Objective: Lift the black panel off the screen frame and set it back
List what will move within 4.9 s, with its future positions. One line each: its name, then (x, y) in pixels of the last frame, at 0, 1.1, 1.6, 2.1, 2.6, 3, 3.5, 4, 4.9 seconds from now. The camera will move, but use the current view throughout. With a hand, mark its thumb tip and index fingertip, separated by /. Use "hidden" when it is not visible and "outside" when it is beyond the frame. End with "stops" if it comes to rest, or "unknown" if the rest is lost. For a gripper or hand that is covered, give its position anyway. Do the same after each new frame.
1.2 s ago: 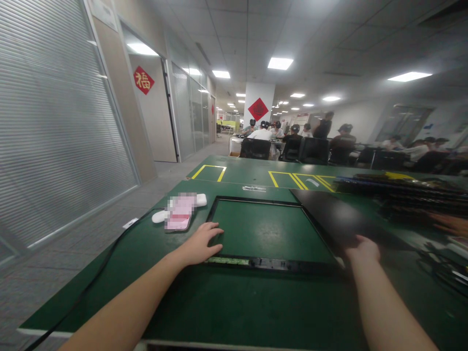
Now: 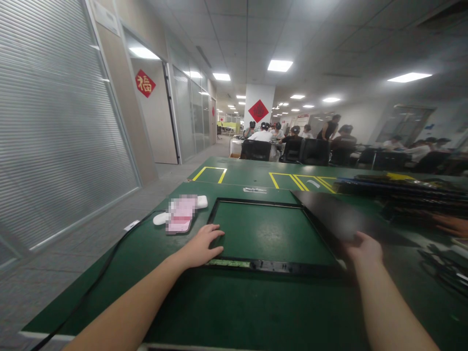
flat black panel: (350, 222) hidden (265, 215) (257, 217) (259, 218) (262, 220) stops
left hand: (223, 249)/(226, 235) (201, 209)/(217, 210) (197, 210)/(200, 203) (199, 213)/(202, 204) (206, 218)/(209, 210) (210, 220)/(215, 211) (211, 222)/(216, 214) (212, 224)/(217, 215) (212, 223)/(214, 218)

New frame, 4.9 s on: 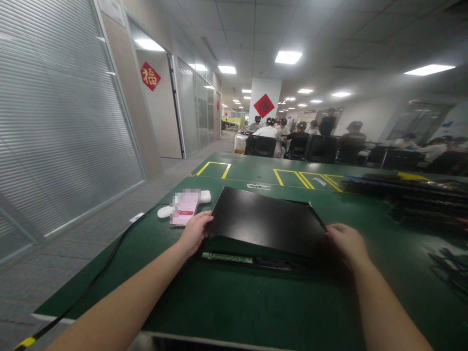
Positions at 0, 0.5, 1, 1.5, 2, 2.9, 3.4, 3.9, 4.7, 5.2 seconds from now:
left hand: (215, 218)/(217, 213) (216, 219)/(219, 212) (216, 220)/(218, 208) (216, 220)/(218, 208) (217, 219)/(220, 206) (221, 229)/(220, 216) (221, 234)/(217, 222) stops

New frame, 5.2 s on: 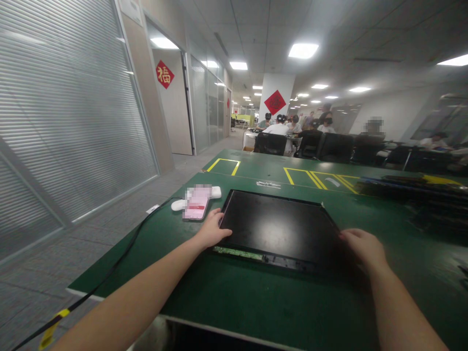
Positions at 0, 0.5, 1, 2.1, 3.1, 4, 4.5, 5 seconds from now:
left hand: (230, 232)/(227, 218) (232, 232)/(230, 214) (227, 244)/(236, 226) (227, 228)/(228, 217) (223, 217)/(225, 207) (232, 221)/(230, 208) (232, 216)/(231, 202) (232, 215)/(232, 201)

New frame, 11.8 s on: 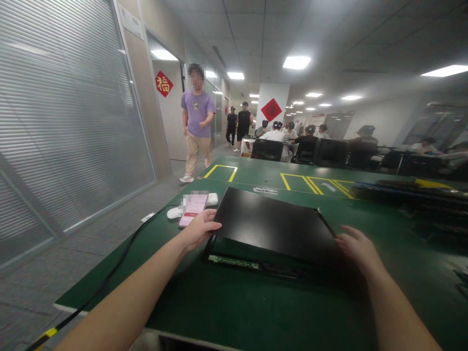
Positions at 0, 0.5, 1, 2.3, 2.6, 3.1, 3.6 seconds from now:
left hand: (224, 226)/(222, 213) (224, 233)/(222, 217) (226, 235)/(223, 220) (226, 232)/(225, 220) (225, 226)/(227, 219) stops

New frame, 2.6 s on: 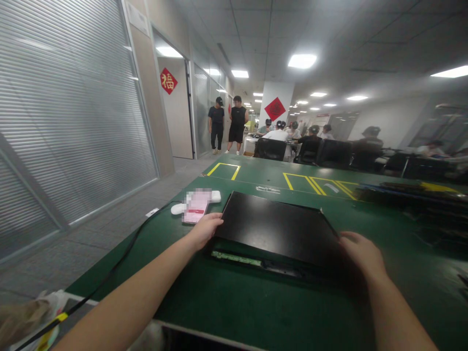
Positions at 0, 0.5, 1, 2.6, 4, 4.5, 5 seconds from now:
left hand: (228, 223)/(230, 217) (228, 224)/(231, 213) (228, 224)/(232, 213) (230, 225)/(230, 214) (228, 229)/(229, 218) (224, 233)/(228, 223) (224, 233)/(227, 224)

